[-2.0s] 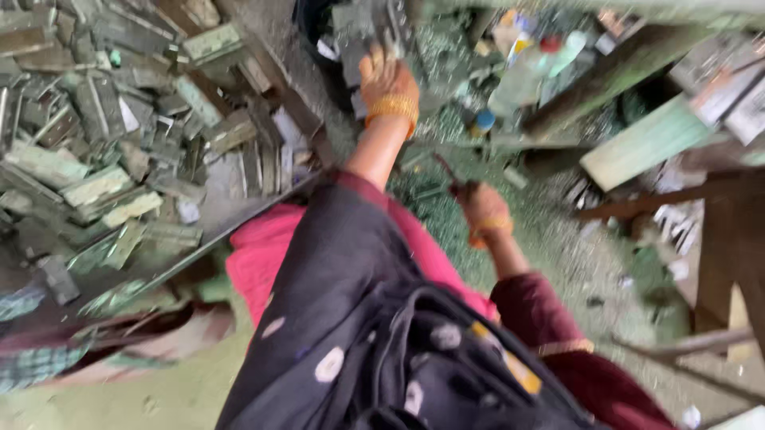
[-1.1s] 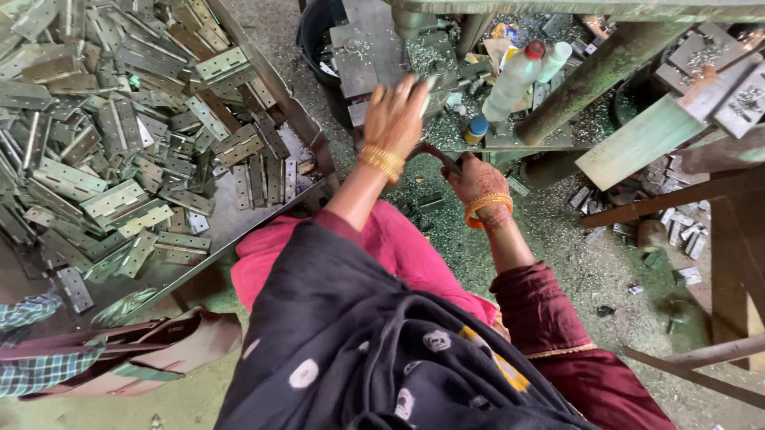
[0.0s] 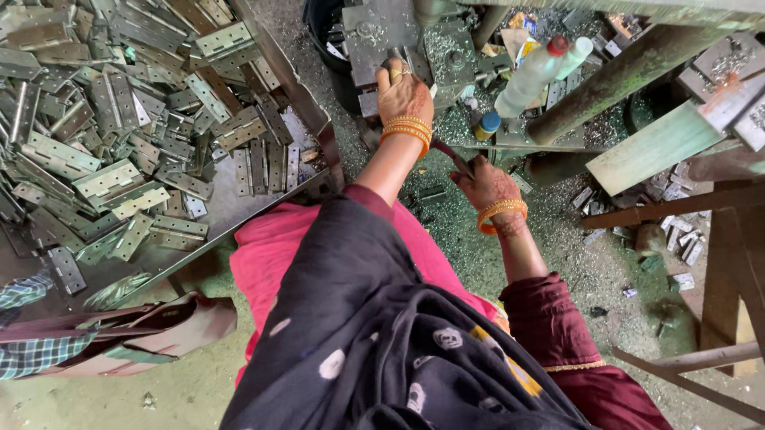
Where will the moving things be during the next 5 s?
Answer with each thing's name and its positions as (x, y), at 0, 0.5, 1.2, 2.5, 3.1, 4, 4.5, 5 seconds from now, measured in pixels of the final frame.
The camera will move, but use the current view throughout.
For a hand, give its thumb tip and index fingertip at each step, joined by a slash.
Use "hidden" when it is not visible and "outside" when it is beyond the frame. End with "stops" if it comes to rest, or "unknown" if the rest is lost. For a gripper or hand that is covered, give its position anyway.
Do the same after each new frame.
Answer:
bent metal lever handle: (447, 150) (448, 153) (451, 154) (430, 139) (430, 142) (437, 146) (457, 149) (454, 169)
steel hinge: (404, 64) (407, 51) (399, 41) hidden hidden hidden hidden hidden
steel hinge: (250, 170) (250, 170) (250, 170) hidden hidden (268, 138) (417, 95) (410, 76)
left hand: (417, 92)/(408, 91) (414, 90)/(405, 81) (405, 77)/(401, 65) (267, 174)/(260, 160) (237, 175)/(227, 160) (274, 140)/(266, 133) (428, 116)/(417, 94) (421, 90)/(414, 84)
right hand: (452, 181)/(472, 177) (457, 184)/(471, 197) (454, 186)/(471, 192) (456, 157)/(475, 153) (454, 161)/(468, 151) (455, 161)/(473, 153) (457, 171)/(480, 156) (462, 192)/(474, 199)

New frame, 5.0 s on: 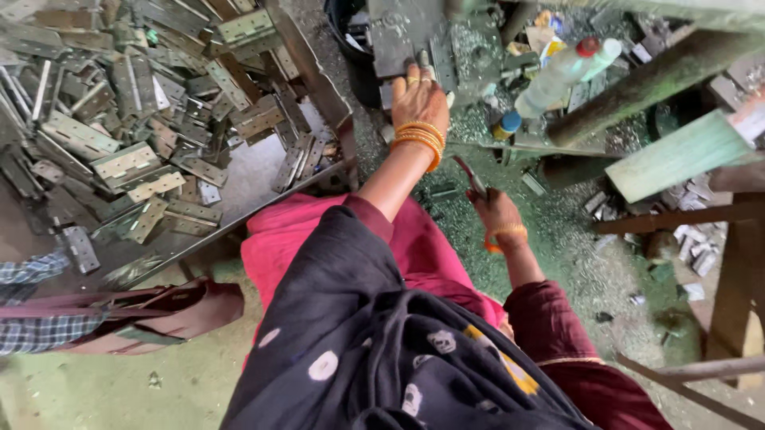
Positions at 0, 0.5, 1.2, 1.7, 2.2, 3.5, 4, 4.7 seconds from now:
bent metal lever handle: (464, 167) (463, 162) (468, 166) (463, 152) (464, 147) (465, 160) (457, 170) (462, 150)
steel hinge: (427, 69) (425, 58) (427, 24) (458, 76) (431, 73) (422, 47) (419, 29) hidden
steel hinge: (310, 159) (310, 159) (310, 159) (310, 159) (310, 159) (310, 159) (310, 159) (280, 170)
left hand: (435, 85)/(428, 80) (431, 84)/(425, 75) (436, 60)/(431, 48) (448, 92)/(469, 68) (432, 105)/(425, 103) (420, 86)/(414, 75) (427, 81)/(421, 70) (301, 173)/(291, 160)
right hand: (470, 190)/(481, 198) (476, 192)/(476, 183) (475, 184)/(487, 193) (476, 179)/(492, 176) (473, 180)/(494, 179) (468, 191)/(482, 193) (470, 194)/(484, 195) (482, 179)/(500, 165)

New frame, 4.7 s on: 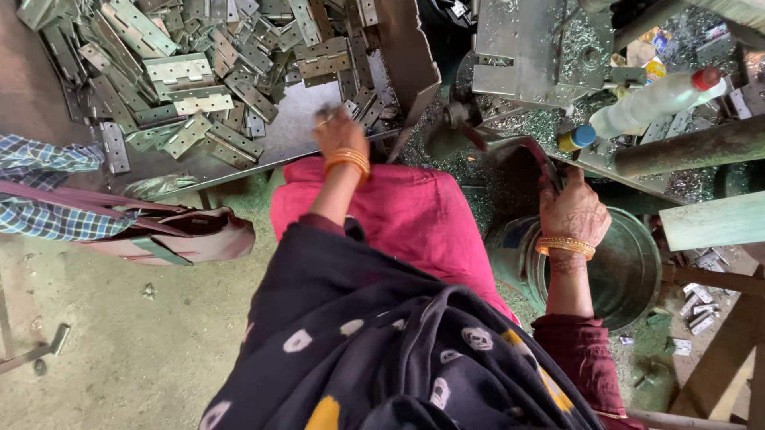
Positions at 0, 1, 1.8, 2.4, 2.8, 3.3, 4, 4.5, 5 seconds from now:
bent metal lever handle: (532, 146) (553, 178) (543, 165) (535, 158) (530, 165) (536, 154) (528, 162) (525, 161) (532, 167)
steel hinge: (330, 117) (496, 137) (519, 68) (527, 50) (529, 48) (537, 25) (527, 17) (523, 65) (542, 66)
left hand: (350, 126)/(344, 109) (485, 153)/(484, 138) (535, 93)/(517, 65) (544, 80)/(521, 54) (533, 84)/(519, 69) (531, 69)/(519, 51) (517, 68)/(515, 50) (515, 105)/(503, 76) (541, 84)/(527, 78)
right hand: (543, 182)/(566, 173) (492, 181)/(528, 134) (539, 191)/(558, 167) (532, 194)/(545, 192) (524, 194)/(535, 200) (525, 194)/(536, 200) (522, 199)/(532, 203) (527, 192)/(541, 194) (527, 187)/(542, 190)

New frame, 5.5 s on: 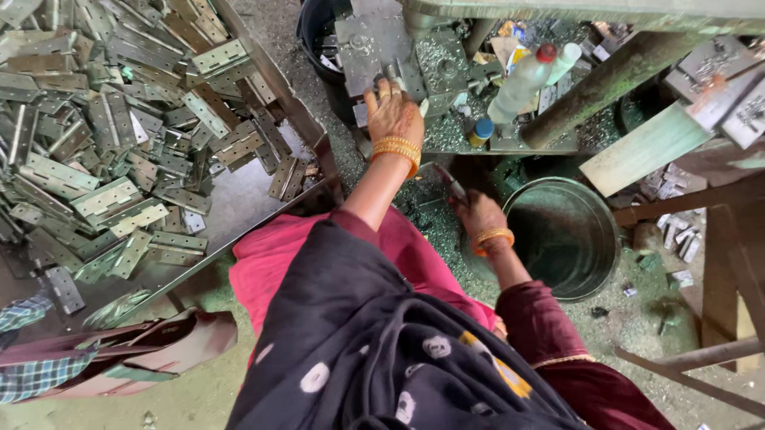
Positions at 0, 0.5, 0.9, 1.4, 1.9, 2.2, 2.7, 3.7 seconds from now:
bent metal lever handle: (442, 174) (437, 179) (437, 177) (441, 167) (436, 147) (438, 155) (446, 156) (438, 173)
steel hinge: (400, 81) (395, 72) (389, 58) (392, 35) (302, 163) hidden hidden hidden
brownish steel hinge: (287, 178) (287, 178) (287, 178) (287, 178) (284, 166) (283, 159) (280, 148) (405, 82)
left hand: (412, 106)/(405, 105) (411, 94)/(399, 88) (404, 92)/(393, 78) (404, 87)/(401, 68) (317, 167)/(306, 152) (279, 170)/(278, 168) (285, 161)/(279, 148) (407, 108)/(400, 102)
right hand: (454, 201)/(464, 197) (455, 199)/(465, 198) (452, 199)/(463, 201) (454, 200)/(464, 200) (456, 163)/(478, 157) (457, 166)/(476, 158) (461, 174)/(476, 163) (453, 202)/(465, 204)

